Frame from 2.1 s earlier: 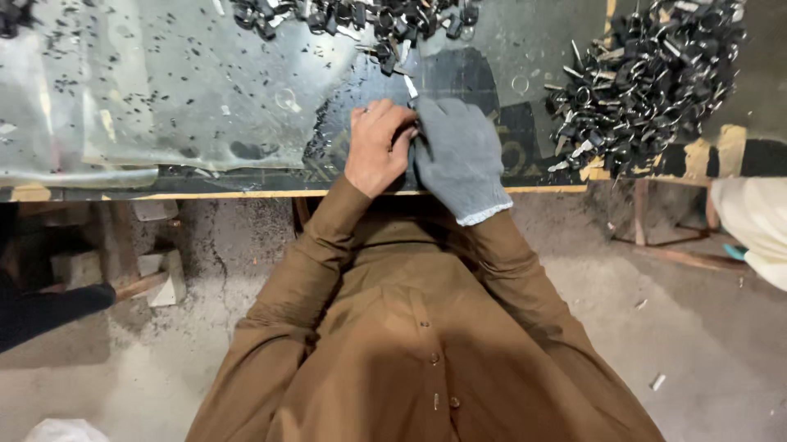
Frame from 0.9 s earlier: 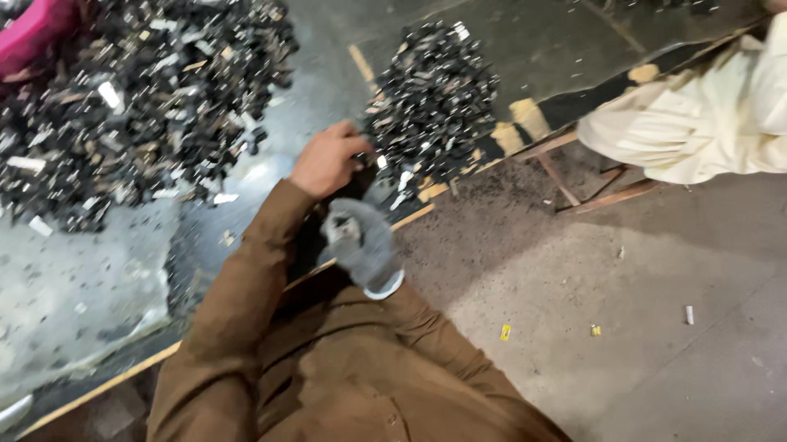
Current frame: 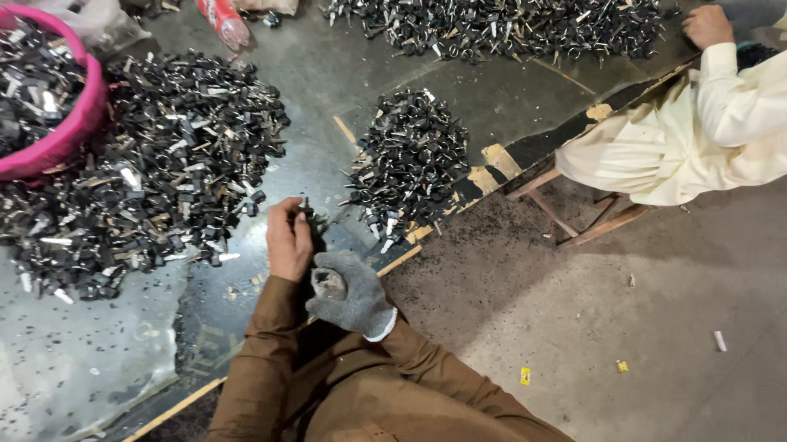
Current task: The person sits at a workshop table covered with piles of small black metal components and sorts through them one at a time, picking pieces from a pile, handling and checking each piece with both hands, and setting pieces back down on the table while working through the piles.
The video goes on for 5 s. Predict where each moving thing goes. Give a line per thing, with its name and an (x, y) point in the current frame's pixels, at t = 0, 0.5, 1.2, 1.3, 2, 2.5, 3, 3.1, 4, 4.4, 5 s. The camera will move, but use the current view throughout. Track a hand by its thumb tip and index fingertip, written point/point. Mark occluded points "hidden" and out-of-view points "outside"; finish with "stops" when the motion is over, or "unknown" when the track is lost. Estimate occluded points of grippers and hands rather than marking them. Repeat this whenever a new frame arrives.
small metal trimming blade: (327, 282) (315, 283) (314, 279) (318, 278) (305, 305) (314, 261) (287, 293) (286, 292) (290, 288) hidden hidden
black-headed keys on a ring: (306, 210) (272, 287) (298, 291) (299, 287) (207, 376) (280, 268) (273, 279) stops
left hand: (304, 205)/(303, 189) (274, 283)/(274, 278) (311, 306)/(298, 275) (311, 303)/(297, 267) (202, 385)/(200, 361) (273, 295)/(283, 272) (279, 300)/(276, 291) (280, 300)/(276, 291) (281, 298)/(274, 291) (275, 302)/(272, 294) (279, 307)/(251, 281)
right hand: (310, 304)/(323, 258) (304, 302)/(309, 265) (305, 291)/(311, 257) (304, 295)/(313, 258) (294, 329)/(287, 301) (298, 272)/(305, 252) (284, 298)/(277, 281) (285, 300)/(276, 283) (285, 295)/(281, 280) (276, 302)/(277, 293) (276, 308)/(269, 292)

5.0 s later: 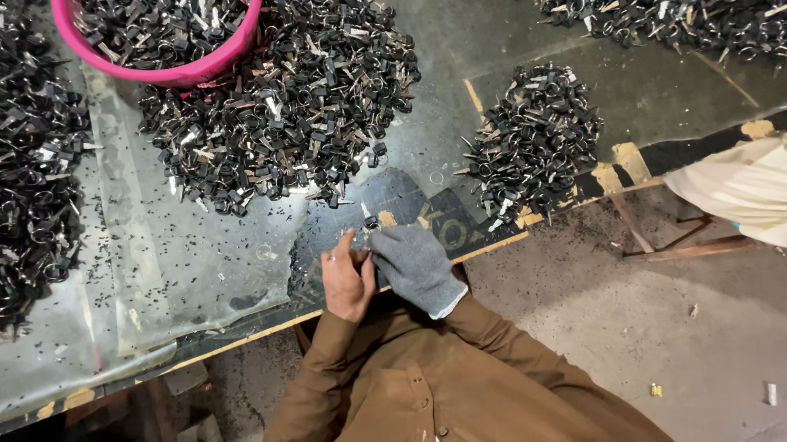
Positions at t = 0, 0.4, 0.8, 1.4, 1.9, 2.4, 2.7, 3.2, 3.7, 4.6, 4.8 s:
small metal trimming blade: hidden hidden hidden hidden (405, 254) (387, 254) (377, 255) (382, 252) (431, 259) (420, 256) (420, 257)
black-headed keys on a ring: (369, 225) (367, 226) (358, 236) (358, 234) (383, 280) (370, 234) (367, 243) (364, 249) hidden hidden hidden
black-headed keys on a ring: hidden hidden hidden hidden hidden hidden hidden hidden hidden (388, 206) (350, 219)
left hand: (366, 256)/(350, 227) (364, 260)/(350, 238) (350, 264)/(339, 244) (357, 271)/(341, 247) (389, 289)/(380, 283) (365, 252)/(366, 239) (362, 261)/(359, 254) (360, 267)/(359, 259) (466, 203)/(484, 178) (390, 208)/(391, 191) (350, 226)/(354, 208)
right hand: (377, 258)/(374, 243) (373, 256)/(366, 241) (371, 271)/(359, 252) (368, 260)/(359, 241) (386, 275)/(384, 234) (387, 252)/(388, 232) (380, 262)/(372, 240) (381, 259)/(381, 244) (410, 273)/(430, 240) (404, 267)/(417, 234) (401, 262)/(410, 236)

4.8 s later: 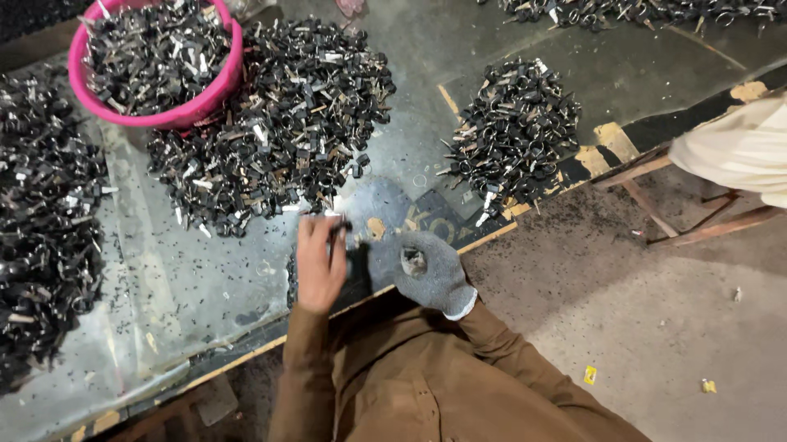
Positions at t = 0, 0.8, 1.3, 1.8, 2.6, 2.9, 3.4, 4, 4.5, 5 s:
small metal trimming blade: (413, 259) (411, 273) (388, 285) (397, 295) (402, 295) (414, 281) (409, 277) (393, 258) hidden hidden
black-headed keys on a ring: (341, 228) (384, 280) (373, 287) (373, 293) (382, 299) (389, 288) (394, 289) (372, 242) (361, 242) (360, 240)
left hand: (342, 236)/(344, 217) (388, 280)/(381, 271) (361, 304)/(373, 283) (362, 302)/(358, 286) (378, 306)/(372, 295) (392, 317)/(386, 300) (384, 314)/(390, 294) (370, 263)/(368, 253) (354, 270)/(354, 259) (354, 275)/(352, 268)
right hand: (396, 265)/(401, 239) (397, 286)/(393, 258) (379, 301)/(372, 266) (383, 313)/(375, 275) (386, 315)/(379, 266) (400, 299)/(389, 254) (407, 286)/(388, 250) (390, 261)/(384, 240) (363, 265)/(366, 255) (363, 264)/(365, 253)

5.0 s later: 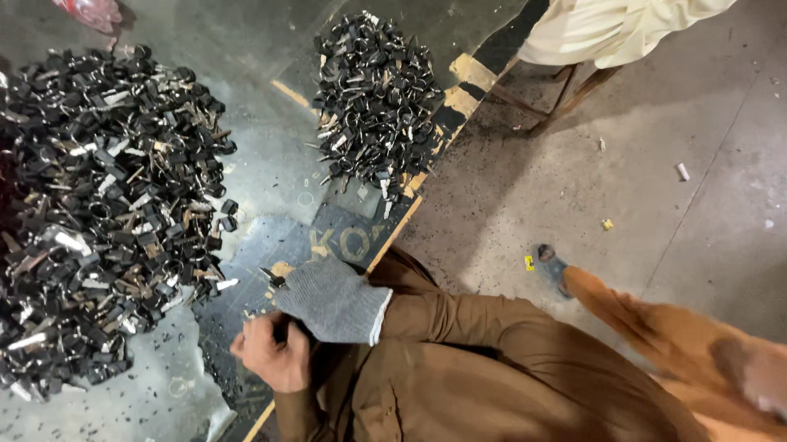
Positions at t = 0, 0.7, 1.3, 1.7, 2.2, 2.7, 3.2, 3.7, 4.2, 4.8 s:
small metal trimming blade: hidden (298, 296) hidden hidden hidden hidden hidden (325, 320) hidden hidden
black-headed keys on a ring: (277, 282) (269, 283) (270, 279) (275, 280) (282, 280) (276, 283) (274, 303) (307, 326) (281, 280) (282, 291)
left hand: (290, 321)/(283, 317) (281, 311)/(273, 303) (266, 323)/(262, 298) (290, 315)/(276, 305) (289, 319)/(243, 314) (294, 326)/(258, 317) (292, 331)/(264, 324) (317, 333)/(296, 329) (294, 300)/(282, 291) (299, 319)/(293, 307)
right hand: (292, 316)/(288, 305) (293, 304)/(288, 292) (279, 329)/(273, 315) (285, 312)/(279, 298) (297, 323)/(286, 312) (292, 326)/(278, 318) (294, 341)/(276, 326) (315, 337)/(289, 314) (301, 285)/(280, 249) (304, 310)/(290, 301)

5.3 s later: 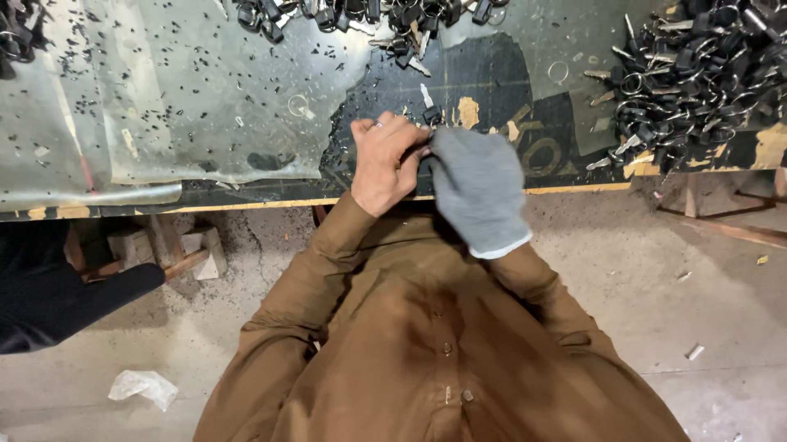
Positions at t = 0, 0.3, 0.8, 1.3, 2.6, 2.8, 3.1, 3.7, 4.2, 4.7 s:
small metal trimming blade: hidden hidden hidden (442, 151) (479, 156) (498, 208) (570, 216) (571, 135) (591, 143) hidden
black-headed keys on a ring: (432, 117) (429, 105) (424, 108) (418, 111) (422, 197) (423, 69) hidden hidden hidden hidden
small heap of black-headed keys: (695, 74) (695, 74) (695, 74) (695, 74) (695, 74) (695, 74) (695, 74) (722, 64) (663, 82) (693, 63)
left hand: (421, 150)/(426, 138) (411, 135)/(423, 116) (398, 141)/(417, 117) (396, 146)/(399, 110) (399, 189)/(397, 142) (430, 80)/(454, 27) (663, 133)/(737, 40) (657, 91)/(717, 39) (598, 58)/(608, 49) (501, 115)/(544, 93)
right hand: (438, 159)/(439, 138) (435, 153)/(437, 133) (430, 154)/(430, 134) (434, 156)/(436, 138) (466, 172)/(466, 133) (470, 231)/(487, 175) (542, 212)/(574, 191) (557, 130)/(601, 112) (567, 139)/(615, 115) (544, 151)/(563, 141)

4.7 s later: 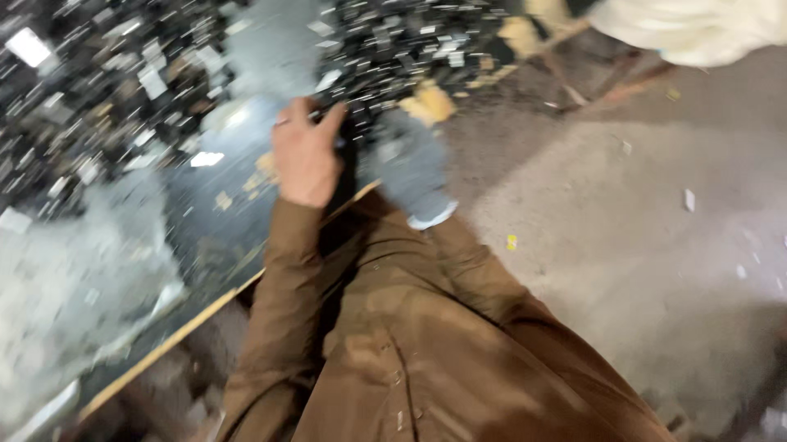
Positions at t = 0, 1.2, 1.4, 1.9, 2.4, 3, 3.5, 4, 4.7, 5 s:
small metal trimming blade: hidden (329, 159) (313, 176) (306, 243) hidden hidden hidden (290, 199) (281, 197) hidden
black-headed keys on a ring: hidden (271, 195) (288, 192) (233, 265) (278, 180) (263, 187) (265, 184) (267, 183) (263, 177) (257, 175)
left hand: (324, 145)/(339, 109) (274, 201)/(263, 190) (291, 211)/(283, 187) (240, 268)/(222, 257) (286, 209)/(279, 189) (270, 216)/(266, 206) (274, 212)/(266, 203) (272, 204)/(265, 198) (268, 204)/(264, 195) (262, 208)/(259, 199)
right hand: (374, 149)/(381, 132) (319, 164)/(317, 135) (313, 174)/(312, 146) (288, 261)/(277, 239) (281, 193)/(276, 174) (279, 214)/(277, 199) (284, 215)/(282, 202) (287, 207)/(276, 184) (277, 208)/(273, 193) (268, 207)/(266, 199)

